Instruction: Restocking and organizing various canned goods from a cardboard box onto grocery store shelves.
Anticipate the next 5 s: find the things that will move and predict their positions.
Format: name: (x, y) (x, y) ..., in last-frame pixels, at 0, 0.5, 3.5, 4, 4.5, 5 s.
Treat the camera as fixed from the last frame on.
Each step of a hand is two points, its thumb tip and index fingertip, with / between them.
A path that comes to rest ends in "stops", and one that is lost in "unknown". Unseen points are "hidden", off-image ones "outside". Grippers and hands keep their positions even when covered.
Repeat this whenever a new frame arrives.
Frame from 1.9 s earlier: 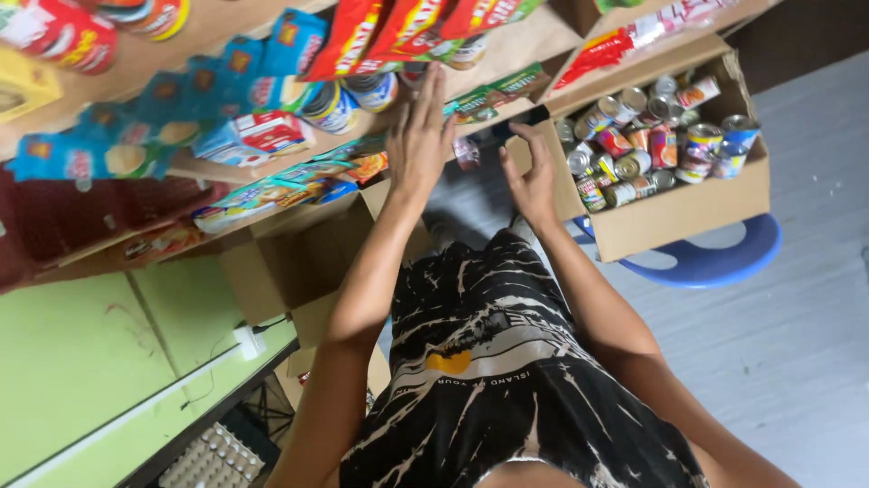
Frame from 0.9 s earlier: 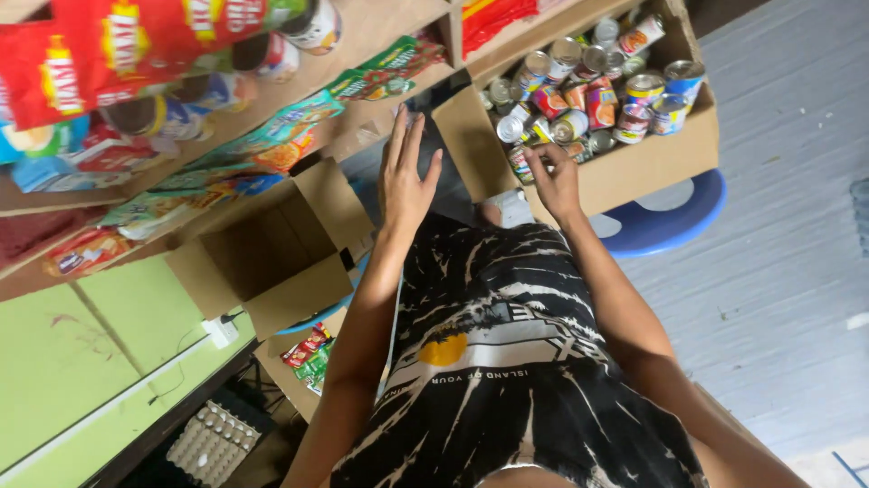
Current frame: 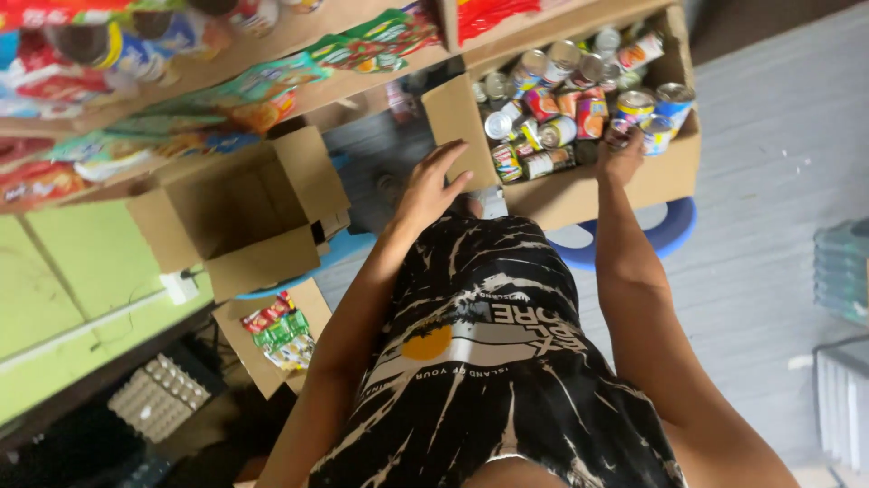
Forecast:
red and white labelled can: (621, 131) (570, 121) hidden hidden hidden hidden
left hand: (468, 172)/(463, 142) (451, 161)/(441, 132) unknown
right hand: (604, 138)/(631, 123) (562, 129)/(591, 108) (412, 135)/(407, 112) (471, 132)/(470, 130) (519, 119)/(523, 118) (501, 59)/(535, 28)

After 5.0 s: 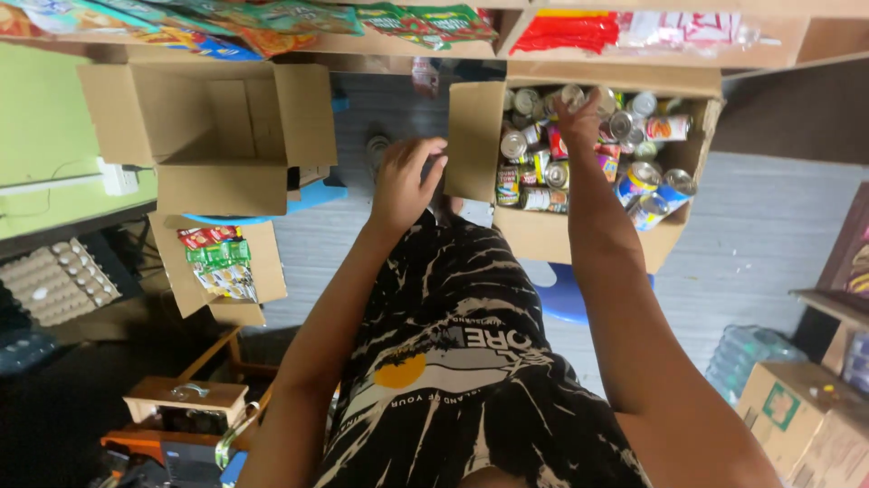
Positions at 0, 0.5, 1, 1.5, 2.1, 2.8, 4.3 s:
light blue and white can with yellow patch: (563, 102) (559, 113) (528, 136) (486, 120) outside outside hidden
left hand: (445, 159)/(442, 144) (445, 160)/(443, 146) (494, 169)/(487, 128) (484, 162)/(480, 97) (489, 14)/outside outside (474, 143)/(472, 116)
right hand: (553, 95)/(598, 79) (547, 115)/(578, 98) (539, 155)/(553, 133) (493, 171)/(514, 122) (487, 171)/(502, 131) (488, 171)/(494, 140) (595, 112)/(607, 98)

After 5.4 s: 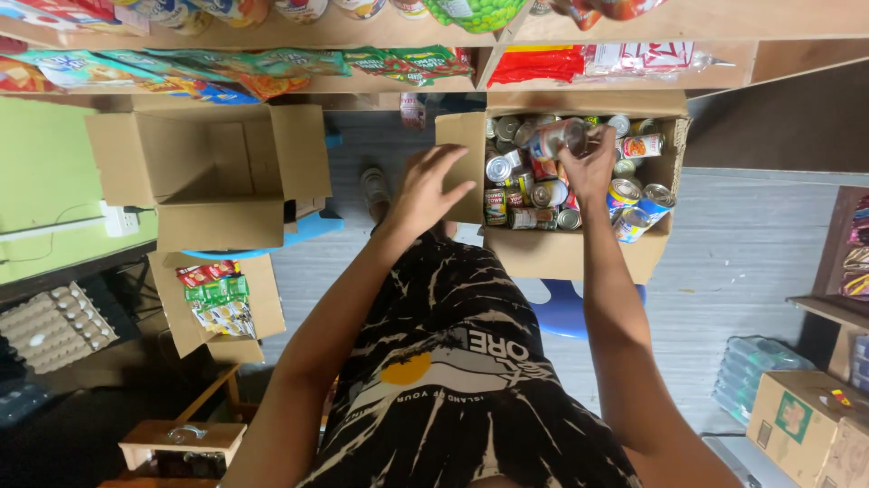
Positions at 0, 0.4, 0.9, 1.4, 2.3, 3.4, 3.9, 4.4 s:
white Liberty milk can: (558, 138) (485, 171) (397, 174) (351, 152) (268, 109) hidden (359, 83) (365, 59)
left hand: (472, 179)/(466, 149) (489, 207)/(476, 131) (413, 199)/(383, 139) (378, 184)/(336, 109) (312, 132)/(244, 67) unknown
right hand: (559, 142)/(590, 135) (488, 170)/(518, 149) (409, 228)/(424, 162) (368, 196)/(391, 134) (262, 12)/outside unknown

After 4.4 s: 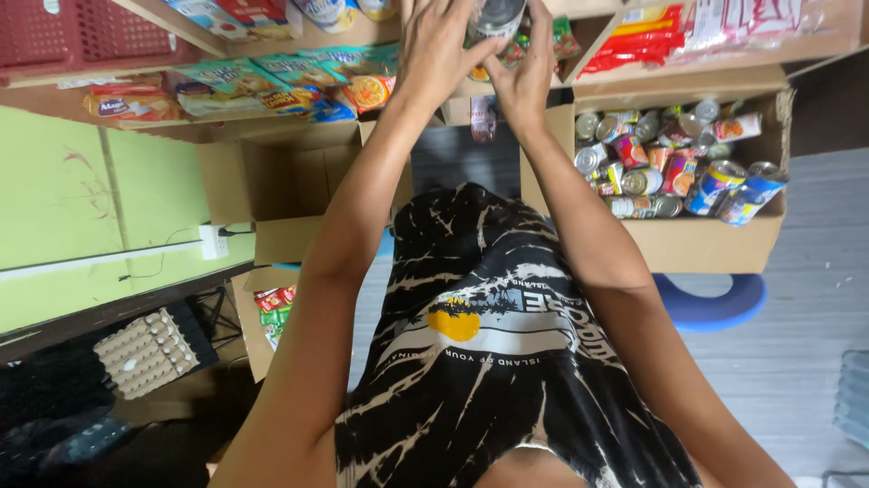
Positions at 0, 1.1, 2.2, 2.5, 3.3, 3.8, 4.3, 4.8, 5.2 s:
white Liberty milk can: (497, 19) (503, 0) outside outside outside outside stops
left hand: (501, 40)/outside (497, 33)/outside (498, 1)/outside (499, 0)/outside (500, 3)/outside (526, 39)/outside (542, 191)/(545, 160) (549, 194)/(552, 167) (543, 187)/(544, 160)
right hand: (481, 48)/outside (481, 42)/outside (503, 31)/outside (526, 25)/outside (534, 37)/outside (549, 124)/(563, 89) (577, 212)/(583, 195) (563, 204)/(573, 177) (555, 200)/(576, 174)

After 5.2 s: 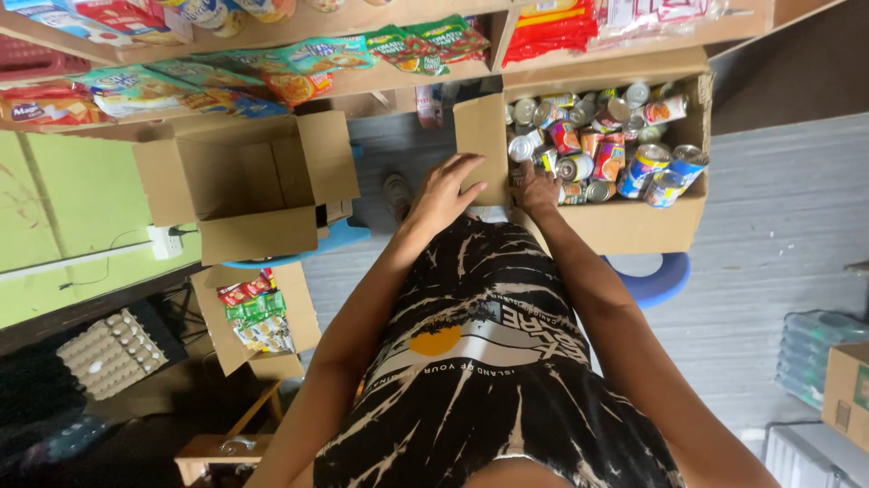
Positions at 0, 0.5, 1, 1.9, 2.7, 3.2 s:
Young's Town sardine can with silver pull-tab lid: (519, 176) (516, 181) (510, 155) (440, 159) outside outside
left hand: (484, 184)/(482, 157) (487, 185)/(486, 158) (509, 177)/(489, 127) (454, 170)/(420, 103) (255, 73)/outside outside
right hand: (508, 190)/(527, 162) (511, 190)/(523, 163) (507, 168)/(531, 132) (458, 179)/(470, 92) (241, 13)/outside outside

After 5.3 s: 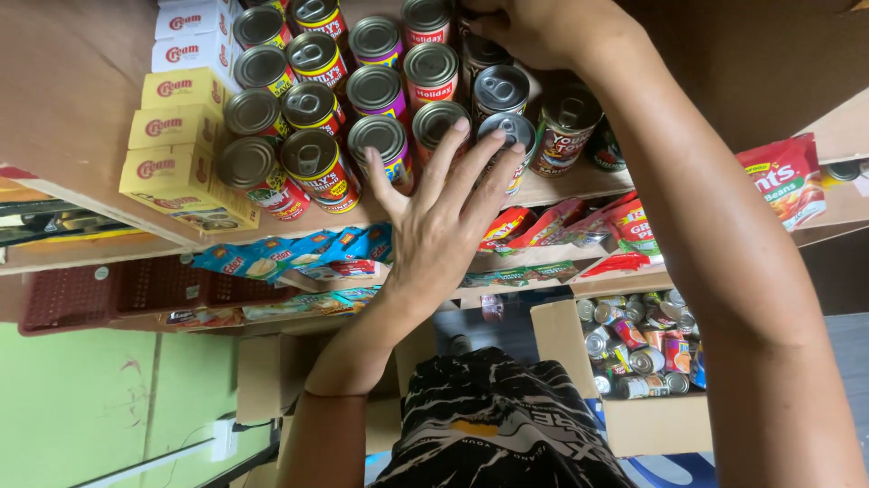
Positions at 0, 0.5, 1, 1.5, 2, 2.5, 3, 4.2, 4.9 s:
Young's Town sardine can with silver pull-tab lid: (506, 146) (509, 143) (508, 149) (513, 158) (514, 160) (523, 165) (515, 159) (517, 158) (509, 158)
Young's Town sardine can with silver pull-tab lid: (500, 94) (500, 94) (500, 94) (507, 99) (507, 86) (518, 95) (519, 93) (512, 103) (512, 103)
Young's Town sardine can with silver pull-tab lid: (485, 52) (485, 52) (488, 63) (497, 63) (501, 60) stops
Young's Town sardine can with silver pull-tab lid: (478, 16) (477, 17) (491, 18) (491, 18) (491, 18) (491, 18) (491, 18) (499, 11) (488, 19)
left hand: (503, 187)/(518, 145) (504, 190)/(514, 141) (513, 198)/(517, 148) (509, 205)/(500, 150) (510, 193)/(516, 162) (519, 200)/(515, 182) (517, 190)/(515, 171) (518, 196)/(520, 162) (510, 198)/(504, 162)
right hand: (467, 25)/(468, 7) (492, 31)/(510, 11) (519, 84)/(520, 45) (507, 81)/(503, 45) (478, 117)/(494, 74) (510, 120)/(493, 80) (512, 121)/(493, 79) (531, 77)/(480, 34) (538, 156)/(520, 131)

